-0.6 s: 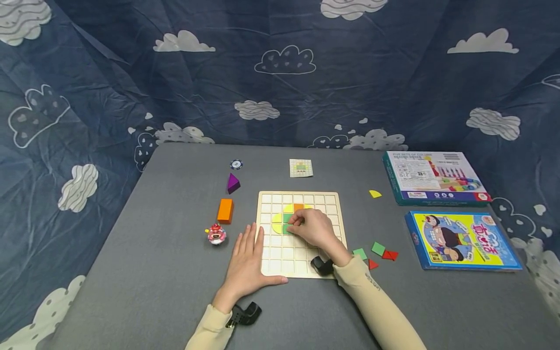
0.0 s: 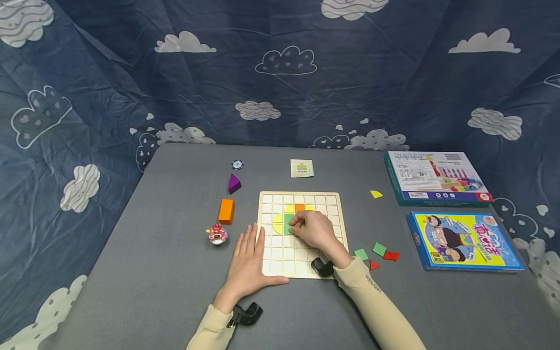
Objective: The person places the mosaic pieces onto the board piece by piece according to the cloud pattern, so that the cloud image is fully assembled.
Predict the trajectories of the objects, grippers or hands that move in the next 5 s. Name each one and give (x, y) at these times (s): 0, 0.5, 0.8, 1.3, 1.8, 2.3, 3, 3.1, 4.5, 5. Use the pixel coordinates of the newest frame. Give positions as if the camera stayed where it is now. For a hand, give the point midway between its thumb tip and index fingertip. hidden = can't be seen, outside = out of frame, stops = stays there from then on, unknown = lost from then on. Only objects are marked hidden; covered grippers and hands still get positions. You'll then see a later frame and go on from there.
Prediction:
green square tile: (361, 255) (361, 255) (361, 255) (361, 255) (361, 255) (360, 254) (362, 252) (361, 252) (314, 232) (304, 229)
right hand: (298, 227) (300, 228) (314, 228) (350, 229) (364, 246) (366, 253) (367, 252) (367, 252) (322, 233) (313, 226)

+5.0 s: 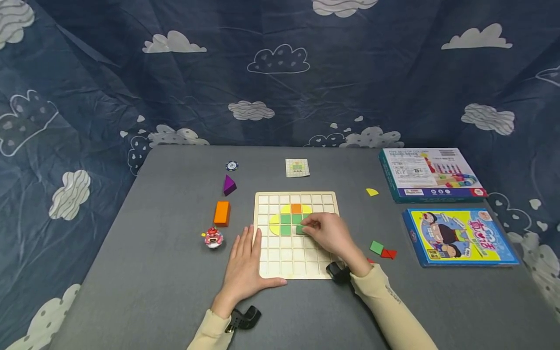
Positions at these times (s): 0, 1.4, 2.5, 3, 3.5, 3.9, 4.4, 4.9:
green square tile: (376, 247) (376, 247) hidden (376, 246) (370, 245) (357, 236) (324, 235) (318, 235)
right hand: (309, 227) (308, 229) (378, 240) (381, 247) (374, 243) (361, 237) (333, 238) (327, 234)

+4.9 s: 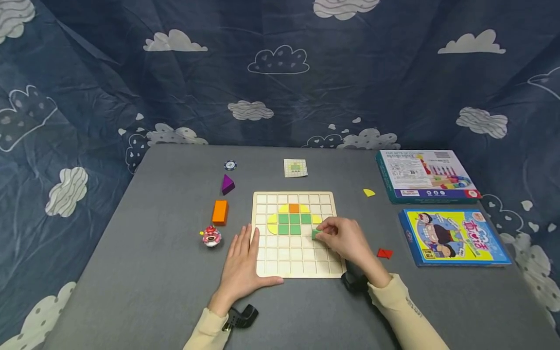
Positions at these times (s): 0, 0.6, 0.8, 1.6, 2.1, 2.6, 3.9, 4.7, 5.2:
yellow quarter-circle tile: (369, 193) (369, 193) (369, 193) (369, 193) (369, 193) (369, 193) (369, 196) (370, 204) (368, 205)
right hand: (324, 233) (315, 227) (315, 226) (316, 226) (318, 230) (340, 213) (375, 196) (377, 205) (375, 206)

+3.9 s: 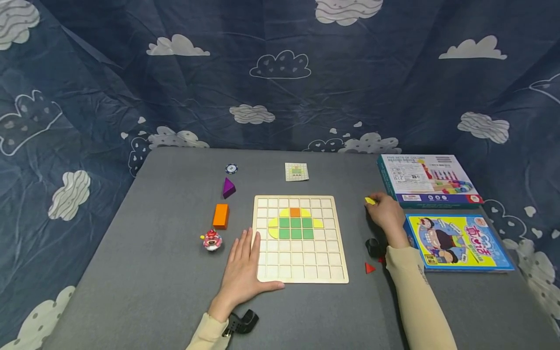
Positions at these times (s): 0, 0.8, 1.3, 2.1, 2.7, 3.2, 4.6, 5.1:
yellow quarter-circle tile: (370, 200) (372, 208) (369, 209) (371, 211) (357, 211) (332, 222) (318, 233) (318, 233)
right hand: (376, 200) (378, 209) (376, 210) (379, 213) (362, 211) (337, 221) (328, 230) (327, 230)

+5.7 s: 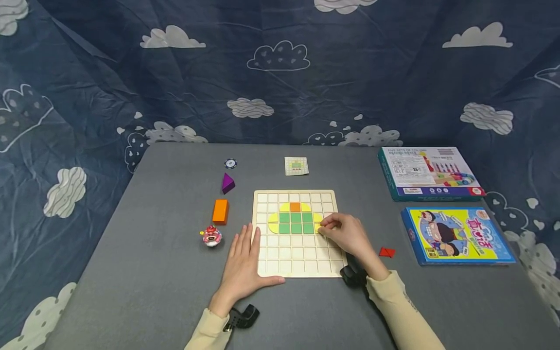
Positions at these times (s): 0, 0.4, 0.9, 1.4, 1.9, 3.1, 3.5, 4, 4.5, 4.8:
red triangle tile: (369, 262) (369, 262) (369, 262) (369, 260) (369, 261) (365, 259) (356, 256) (329, 238) (295, 234) (287, 240)
right hand: (329, 227) (353, 230) (376, 249) (376, 257) (376, 262) (371, 260) (364, 257) (337, 242) (302, 235) (296, 238)

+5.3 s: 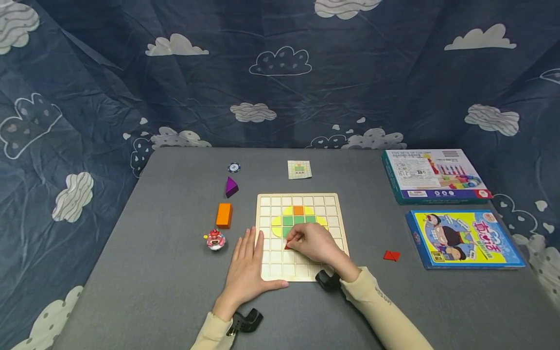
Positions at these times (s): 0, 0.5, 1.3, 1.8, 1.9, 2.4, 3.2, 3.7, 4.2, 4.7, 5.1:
right hand: (296, 243) (295, 242) (296, 242) (300, 243) (305, 243) (349, 240) (391, 250) (397, 257) (395, 258) (388, 257) (385, 256)

